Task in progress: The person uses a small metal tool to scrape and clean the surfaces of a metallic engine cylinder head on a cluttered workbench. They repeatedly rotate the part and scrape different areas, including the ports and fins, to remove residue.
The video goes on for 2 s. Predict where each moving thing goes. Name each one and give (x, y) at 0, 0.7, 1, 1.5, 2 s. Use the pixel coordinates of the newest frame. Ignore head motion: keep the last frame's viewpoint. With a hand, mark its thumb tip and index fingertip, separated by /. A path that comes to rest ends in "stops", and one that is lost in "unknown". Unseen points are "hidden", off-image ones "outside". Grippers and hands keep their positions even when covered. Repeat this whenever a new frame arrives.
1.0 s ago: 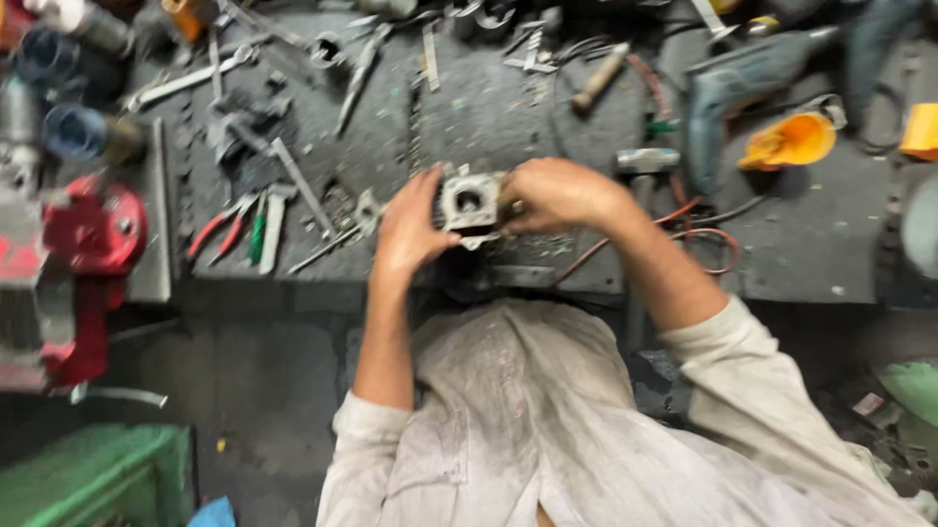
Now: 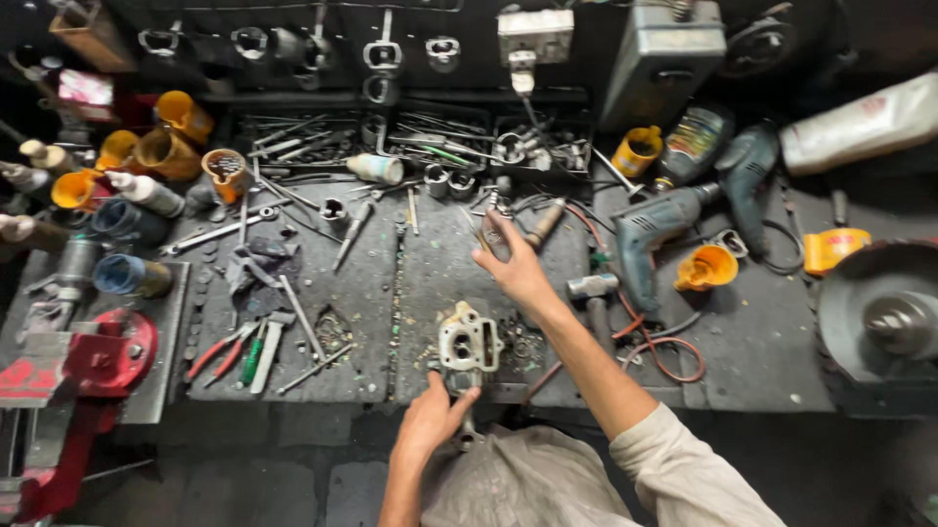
metal engine cylinder head: (467, 347) (438, 336) (428, 299) (420, 269) (419, 274)
left hand: (474, 391)/(433, 383) (428, 361)/(419, 335) (411, 329)/(402, 302) (406, 298)/(381, 269) (402, 302)/(377, 284)
right hand: (474, 252)/(487, 212) (425, 265)/(427, 250) (494, 292)/(499, 278) (599, 268)/(636, 247) (619, 263)/(686, 230)

